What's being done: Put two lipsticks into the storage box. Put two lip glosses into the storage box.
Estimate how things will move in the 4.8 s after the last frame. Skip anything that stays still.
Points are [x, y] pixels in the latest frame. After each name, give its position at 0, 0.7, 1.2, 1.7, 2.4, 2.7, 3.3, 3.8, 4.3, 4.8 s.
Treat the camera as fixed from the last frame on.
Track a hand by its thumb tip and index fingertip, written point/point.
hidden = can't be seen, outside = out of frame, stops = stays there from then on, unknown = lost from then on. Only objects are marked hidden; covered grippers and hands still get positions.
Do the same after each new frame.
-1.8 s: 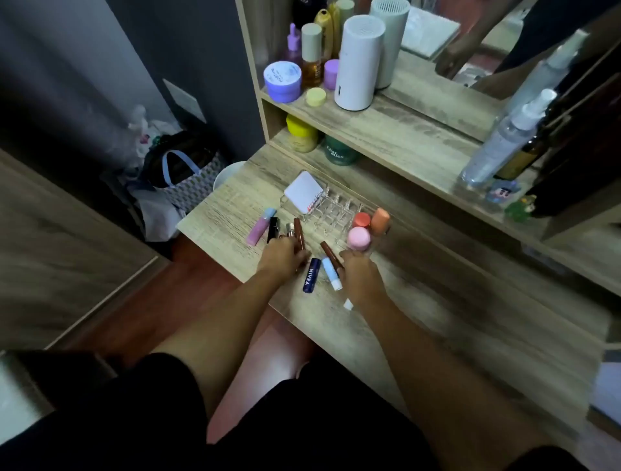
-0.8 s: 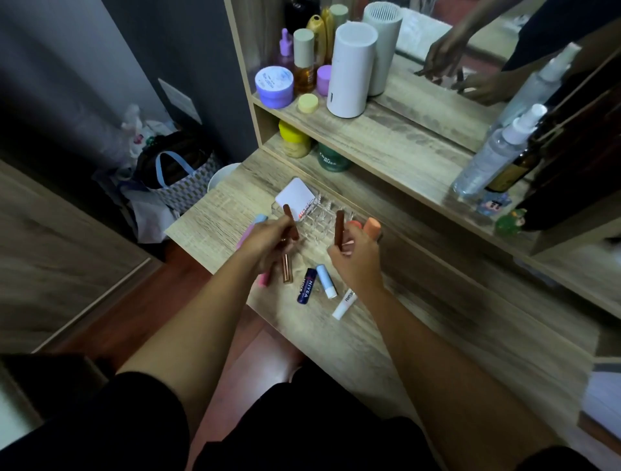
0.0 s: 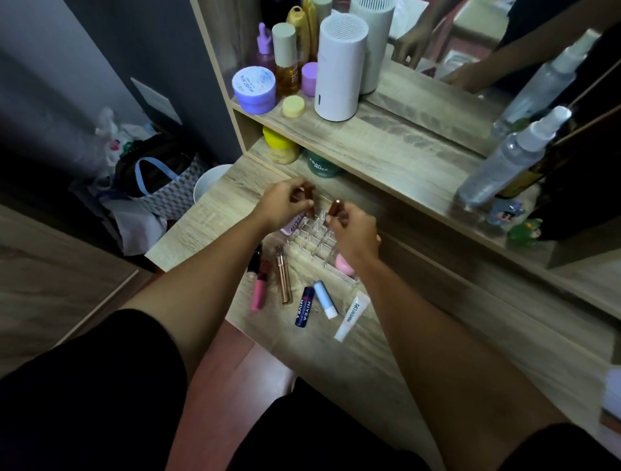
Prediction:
gold lip gloss with silver ornate cap: [283, 276] [283, 276] [283, 276] [283, 276] [266, 266] [212, 247] [194, 249] [192, 253] [248, 206] [295, 214]
pink lip gloss with blue cap: [240, 252] [240, 252] [240, 252] [240, 252] [240, 252] [240, 252] [231, 250] [233, 241] [307, 214] [354, 208]
left hand: [311, 204]/[311, 195] [311, 215]/[315, 200] [299, 219]/[300, 197] [283, 262]/[274, 259] [274, 262]/[256, 249] [224, 248]/[213, 240] [205, 249]/[196, 241] [200, 253]/[189, 247] [251, 197]/[245, 196] [297, 213]/[292, 207]
right hand: [328, 219]/[330, 214] [328, 225]/[331, 215] [331, 230]/[336, 214] [342, 278]/[347, 270] [316, 277]/[319, 268] [264, 250]/[261, 239] [225, 260]/[239, 222] [232, 246]/[230, 217] [317, 206]/[321, 179] [354, 208]/[361, 186]

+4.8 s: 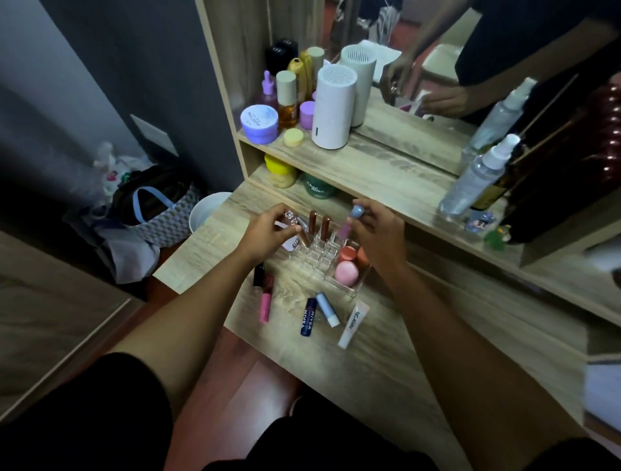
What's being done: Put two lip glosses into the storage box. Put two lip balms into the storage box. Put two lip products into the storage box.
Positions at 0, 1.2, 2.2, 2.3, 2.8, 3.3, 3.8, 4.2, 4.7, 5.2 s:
pink lip gloss with blue cap: [350, 222] [338, 233] stops
dark blue Nivea lip balm: [309, 317] [309, 317] [308, 317] [309, 313] [301, 261] [312, 245] [320, 244] stops
light blue lip balm: [327, 310] [327, 310] [326, 310] [324, 307] [344, 257] [334, 249] stops
black lipstick: [259, 276] [259, 276] [259, 276] [259, 276] [259, 276] [259, 276] [259, 276] [259, 276] [260, 268] [265, 261]
white squeeze tube of lip product: [353, 324] [353, 324] [353, 324] [353, 324] [353, 324] [353, 324] [353, 324] [353, 324] [351, 325] [334, 296]
left hand: [300, 228]/[295, 223] [307, 237]/[300, 225] [318, 313]/[301, 309] [319, 320]/[302, 314] [297, 266]/[293, 256] [309, 248]/[310, 237] [318, 247]/[319, 240] [285, 270]/[284, 268] [264, 274]/[253, 265] [259, 265]/[260, 258]
right hand: [351, 222]/[356, 203] [339, 236]/[337, 225] [329, 308]/[332, 298] [328, 314]/[331, 304] [339, 265]/[343, 256] [330, 255]/[333, 251] [330, 257]/[331, 250] [343, 284]/[343, 275] [336, 323]/[359, 309] [324, 295]/[331, 289]

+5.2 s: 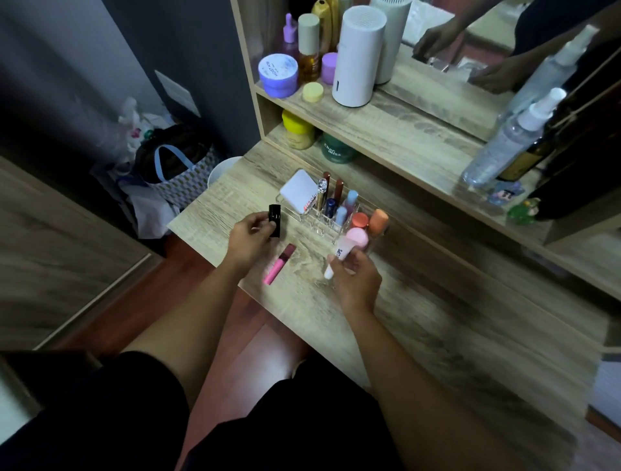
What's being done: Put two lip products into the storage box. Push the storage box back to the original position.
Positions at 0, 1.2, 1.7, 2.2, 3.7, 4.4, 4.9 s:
black lipstick: [275, 220] [307, 208] stops
white squeeze tube of lip product: [339, 255] [336, 220] stops
hot pink lip tint tube: [279, 264] [279, 264] [279, 264] [299, 252] [320, 219] stops
left hand: [269, 224]/[270, 218] [316, 218]/[306, 204] [311, 247]/[304, 243] [303, 248]/[294, 240] [314, 207]/[303, 202] [284, 215]/[289, 190] [285, 211]/[295, 191]
right hand: [331, 258]/[338, 254] [332, 226]/[337, 222] [339, 246]/[344, 239] [329, 288]/[340, 264] [328, 280]/[354, 265] [338, 252]/[384, 238] [346, 253]/[389, 239]

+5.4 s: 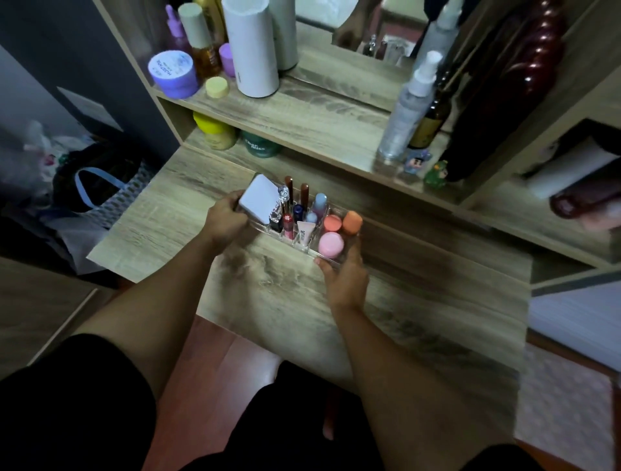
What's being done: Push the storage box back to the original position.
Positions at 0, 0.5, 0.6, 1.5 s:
clear acrylic storage box: [298, 220] [373, 256] [392, 263] [434, 272]
left hand: [250, 215]/[255, 196] [321, 252]/[327, 225] [334, 259]/[340, 229] [379, 270]/[380, 241]
right hand: [318, 259]/[360, 231] [398, 296]/[447, 271] [414, 302]/[466, 277] [454, 310]/[503, 282]

